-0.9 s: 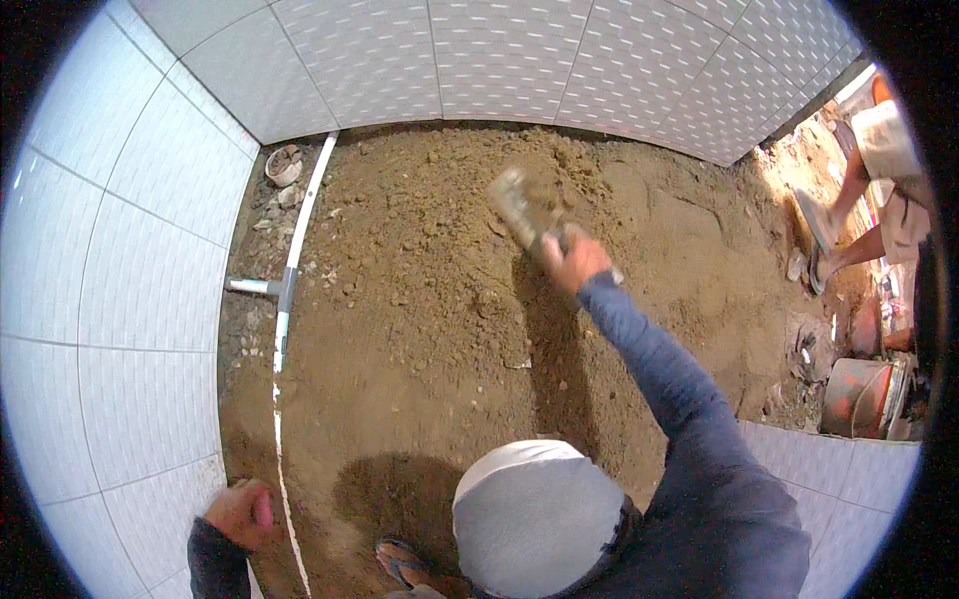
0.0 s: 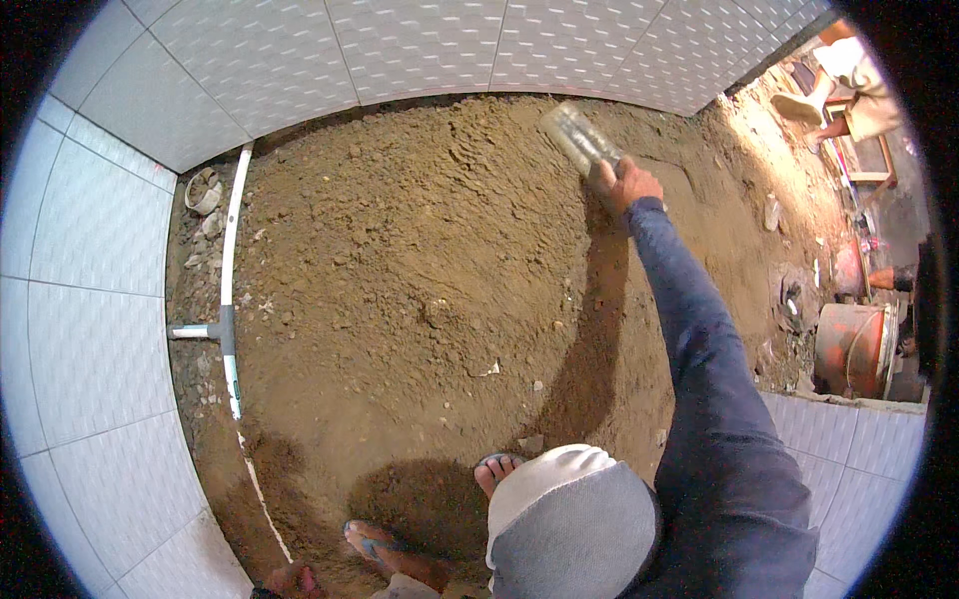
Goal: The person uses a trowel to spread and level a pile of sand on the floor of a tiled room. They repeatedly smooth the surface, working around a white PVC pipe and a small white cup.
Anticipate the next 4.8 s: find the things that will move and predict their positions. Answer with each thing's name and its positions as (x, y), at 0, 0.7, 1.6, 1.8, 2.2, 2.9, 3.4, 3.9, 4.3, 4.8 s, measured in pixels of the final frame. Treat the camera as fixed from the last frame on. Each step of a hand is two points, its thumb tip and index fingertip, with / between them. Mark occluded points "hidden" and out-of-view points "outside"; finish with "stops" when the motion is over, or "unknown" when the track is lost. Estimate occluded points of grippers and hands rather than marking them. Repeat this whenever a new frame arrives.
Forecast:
metal finishing trowel: (590, 154) (399, 276) (391, 165) (382, 155) (475, 143) (470, 140) (524, 158) (607, 164) (501, 195) (479, 173)
small pink object: (307, 580) (292, 543) (309, 565) (315, 575) (305, 550) (298, 559) (292, 550) (284, 537) (277, 525) (288, 556)
pile of brown sand: (442, 225) (404, 243) (372, 266) (368, 264) (391, 249) (384, 248) (424, 234) (454, 223) (409, 248) (391, 281)
left hand: (294, 565)/(299, 568) (305, 555)/(290, 549) (306, 555)/(307, 563) (312, 564)/(311, 571) (316, 562)/(304, 556) (306, 562)/(298, 562) (299, 548)/(291, 549) (306, 545)/(297, 547) (291, 530)/(281, 530) (304, 569)/(288, 566)
right hand: (603, 168)/(622, 175) (432, 292)/(448, 281) (393, 176)/(420, 158) (386, 159)/(417, 146) (476, 129)/(510, 122) (471, 138)/(500, 135) (520, 173)/(548, 172) (618, 147)/(627, 172) (504, 190)/(526, 204) (465, 204)/(485, 190)

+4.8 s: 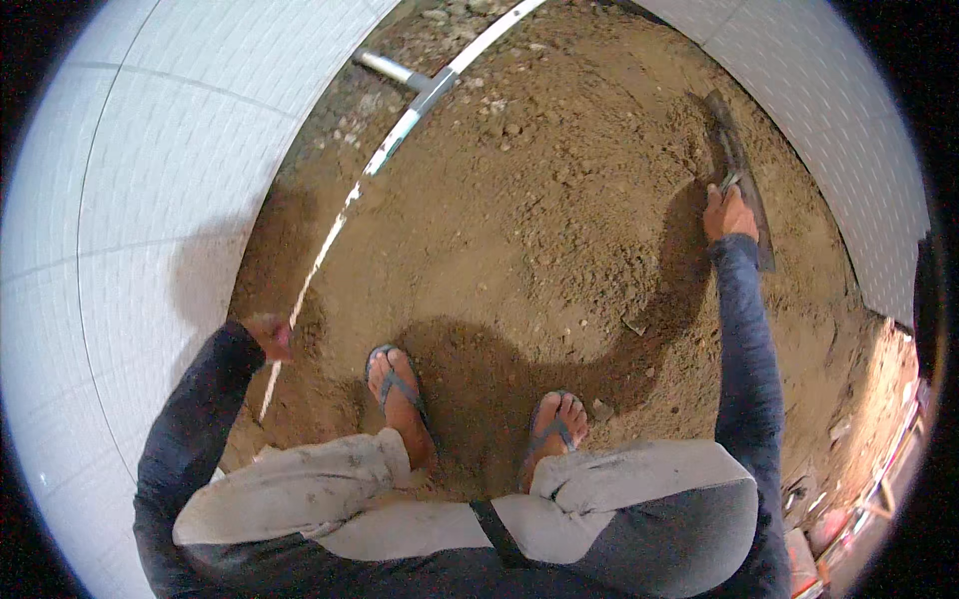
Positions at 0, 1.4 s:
metal finishing trowel: (739, 177) (532, 248)
small pink object: (283, 337) (261, 362)
pile of brown sand: (599, 180) (524, 218)
left hand: (288, 360)/(275, 346) (273, 385)/(255, 371)
right hand: (713, 186)/(729, 191) (525, 291)/(547, 275)

